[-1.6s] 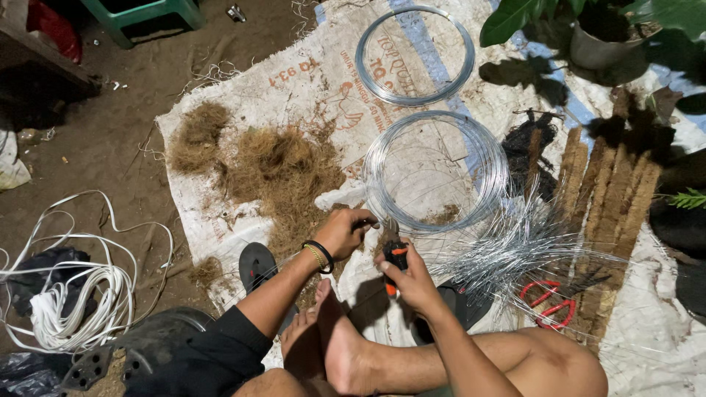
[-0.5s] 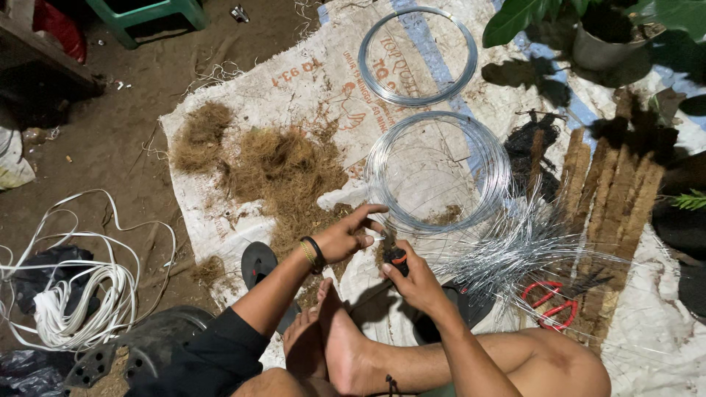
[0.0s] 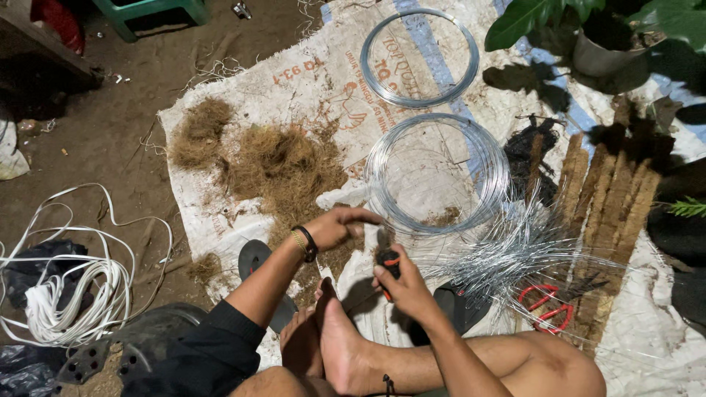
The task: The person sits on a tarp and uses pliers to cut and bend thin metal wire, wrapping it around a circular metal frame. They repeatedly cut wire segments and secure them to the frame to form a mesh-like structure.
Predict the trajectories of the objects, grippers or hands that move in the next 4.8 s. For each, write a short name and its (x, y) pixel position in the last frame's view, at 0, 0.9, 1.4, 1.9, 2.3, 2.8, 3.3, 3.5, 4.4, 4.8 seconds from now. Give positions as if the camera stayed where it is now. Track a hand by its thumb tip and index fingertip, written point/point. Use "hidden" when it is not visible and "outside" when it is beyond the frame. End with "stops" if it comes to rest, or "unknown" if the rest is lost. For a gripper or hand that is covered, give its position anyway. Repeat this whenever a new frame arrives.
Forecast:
orange and black cutting pliers: (387, 258) (346, 330) stops
bright silver wire coil: (437, 174) (437, 174) (437, 174) (434, 173) (392, 171) (372, 174) stops
bunch of thin wire strands: (364, 221) (345, 211) (332, 216) (306, 226) (279, 206) (332, 198) (389, 189) (402, 207) (398, 220) (401, 223)
left hand: (367, 232)/(383, 217) (340, 219)/(360, 198) (332, 220)/(345, 200) (310, 230)/(323, 210) (282, 211)/(293, 189) (291, 205)/(325, 183) (382, 194)/(390, 184) (404, 200)/(411, 203) (402, 207)/(400, 179) (402, 209)/(405, 193)
right hand: (375, 269)/(380, 256) (353, 296)/(357, 270) (398, 261)/(421, 220) (403, 227)/(401, 218) (364, 222)/(357, 215) (381, 210)/(398, 182) (427, 229)/(421, 224) (425, 227)/(424, 223) (403, 240)/(402, 230) (405, 242)/(405, 230)

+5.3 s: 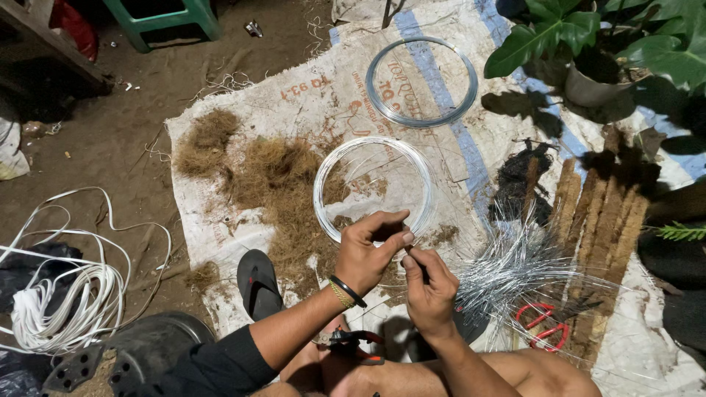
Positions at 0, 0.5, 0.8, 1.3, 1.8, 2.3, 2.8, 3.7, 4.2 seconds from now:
bunch of thin wire strands: (406, 245) (405, 243) (388, 226) (329, 198) (296, 195) (391, 246) (314, 228) (410, 242) (413, 250)
left hand: (408, 237)/(408, 217) (408, 231)/(409, 227) (371, 187)/(369, 192) (252, 118)/(250, 131) (245, 159)/(247, 162) (378, 257)/(387, 254) (362, 249)/(371, 249) (404, 245)/(406, 240) (410, 256)/(407, 260)
right hand: (407, 258)/(408, 249) (409, 254)/(408, 248) (403, 249)/(400, 244) (396, 250)/(395, 252) (397, 257)/(395, 258) (395, 259)/(392, 251) (396, 262)/(396, 256) (426, 239)/(423, 233) (425, 242)/(428, 232)

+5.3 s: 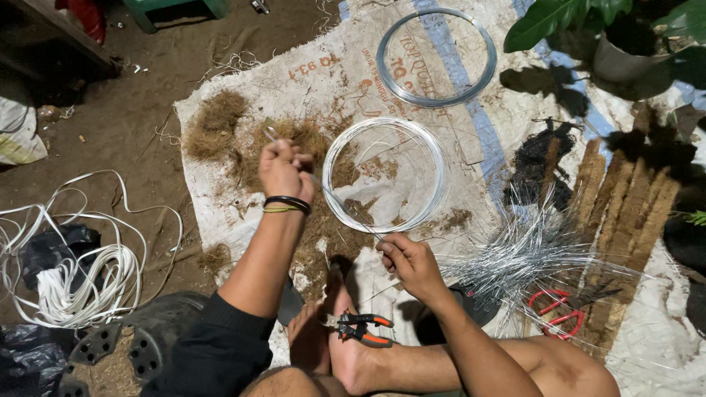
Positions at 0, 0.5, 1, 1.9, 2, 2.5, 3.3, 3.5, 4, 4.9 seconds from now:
orange and black cutting pliers: (355, 328) (355, 328) (355, 328) (355, 328) (350, 328) (390, 252) (394, 249) (392, 252) (390, 258) (342, 347)
bunch of thin wire strands: (325, 190) (298, 186) (306, 207) (369, 214) (368, 211) (369, 216) (373, 229) (375, 228) (377, 235) (364, 218)
left hand: (281, 140)/(285, 144) (234, 137)/(241, 140) (238, 161)/(221, 167) (366, 218)/(367, 220) (360, 214)/(364, 213) (365, 218)/(367, 212) (377, 237)/(381, 225) (371, 243)/(387, 219) (372, 242)/(393, 231) (361, 228)/(381, 212)
right hand: (385, 246)/(379, 249) (385, 246)/(380, 249) (388, 245)/(388, 249) (359, 326)/(362, 292) (362, 359)/(351, 312) (380, 264)/(383, 249) (387, 259)/(392, 242) (384, 263)/(388, 248) (380, 266)/(382, 249) (353, 375)/(338, 333)

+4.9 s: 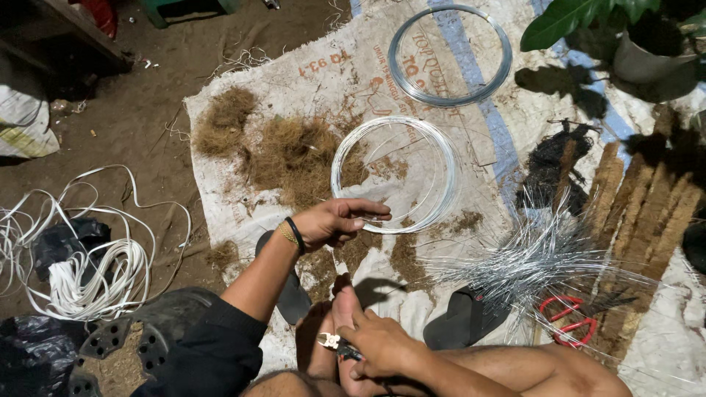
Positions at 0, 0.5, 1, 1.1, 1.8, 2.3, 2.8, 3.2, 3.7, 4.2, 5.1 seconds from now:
orange and black cutting pliers: (345, 348) (362, 349) (362, 349) (362, 349) (362, 349) (362, 349) (370, 306) (453, 217) (429, 233) (432, 238) (351, 354)
bunch of thin wire strands: (370, 218) (392, 239) (420, 238) (429, 238) (457, 233) (399, 171) (383, 183) (402, 209) (402, 218) (399, 224) (362, 189)
left hand: (366, 229)/(386, 213) (378, 242)/(403, 231) (417, 234)/(414, 233) (426, 237)/(425, 232) (454, 240)/(457, 231) (395, 170)/(399, 175) (380, 181)/(379, 183) (400, 208)/(397, 210) (405, 215)/(398, 217) (399, 216)/(393, 216) (356, 160)/(363, 165)
right hand: (356, 376)/(342, 333) (405, 249)/(404, 238) (417, 245)/(419, 240) (423, 246)/(425, 241) (450, 251)/(449, 247) (350, 307)/(360, 287) (372, 324)/(363, 303) (435, 242)/(447, 211) (415, 248)/(431, 211) (405, 255)/(421, 219) (363, 366)/(353, 336)

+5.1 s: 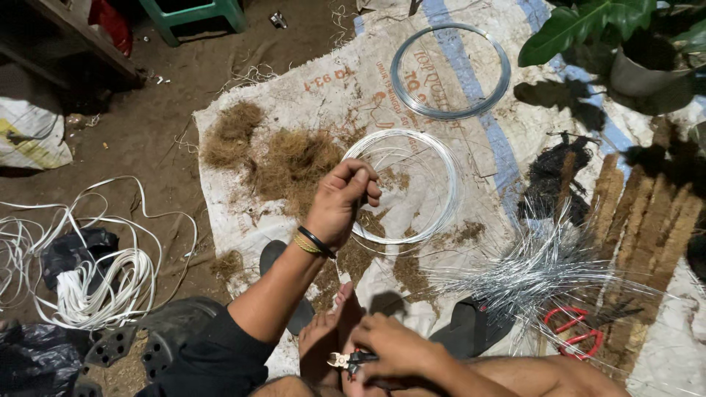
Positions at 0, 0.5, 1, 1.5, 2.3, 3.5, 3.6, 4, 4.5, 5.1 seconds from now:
orange and black cutting pliers: (356, 362) (370, 365) stops
bunch of thin wire strands: (370, 198) (415, 229) (340, 196) (308, 202) (417, 242) (422, 239) (428, 238) (436, 239) (435, 232) (318, 196)
left hand: (364, 170)/(371, 175) (414, 196)/(421, 199) (274, 125)/(282, 126) (222, 144)/(227, 141) (407, 250)/(411, 248) (400, 245)/(407, 242) (404, 244)/(412, 241) (426, 245)/(424, 248) (433, 228)/(437, 235) (259, 135)/(269, 135)
right hand: (367, 375)/(358, 345) (415, 247)/(414, 233) (398, 256)/(397, 257) (394, 260)/(394, 260) (423, 253)/(421, 248) (435, 241)/(435, 240) (442, 235)/(439, 234) (451, 236)/(456, 229) (448, 239)/(430, 218) (390, 260)/(389, 259)

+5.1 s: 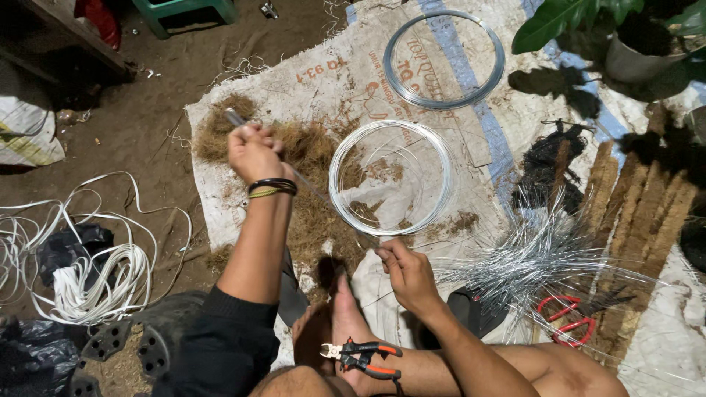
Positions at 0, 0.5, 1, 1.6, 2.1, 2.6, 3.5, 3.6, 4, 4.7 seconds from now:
orange and black cutting pliers: (361, 356) (361, 356) (361, 356) (351, 354) (401, 250) (398, 248) (401, 253) (401, 253) (399, 258) (349, 333)
bunch of thin wire strands: (309, 187) (319, 203) (397, 237) (370, 209) (376, 213) (384, 223) (384, 233) (387, 235) (386, 241) (360, 211)
left hand: (247, 127)/(257, 126) (268, 160)/(268, 163) (379, 252)/(387, 250) (363, 207)/(362, 213) (371, 218)/(373, 214) (379, 226)/(380, 229) (390, 239)/(397, 223) (383, 246)/(397, 215) (383, 249)/(407, 236) (355, 218)/(380, 203)
right hand: (383, 251)/(382, 250) (398, 245)/(397, 244) (405, 247)/(404, 242) (368, 376)/(354, 335) (387, 261)/(390, 246) (387, 260)/(391, 247) (388, 261)/(388, 248) (387, 262)/(388, 248) (385, 267)/(387, 254) (360, 359)/(347, 329)

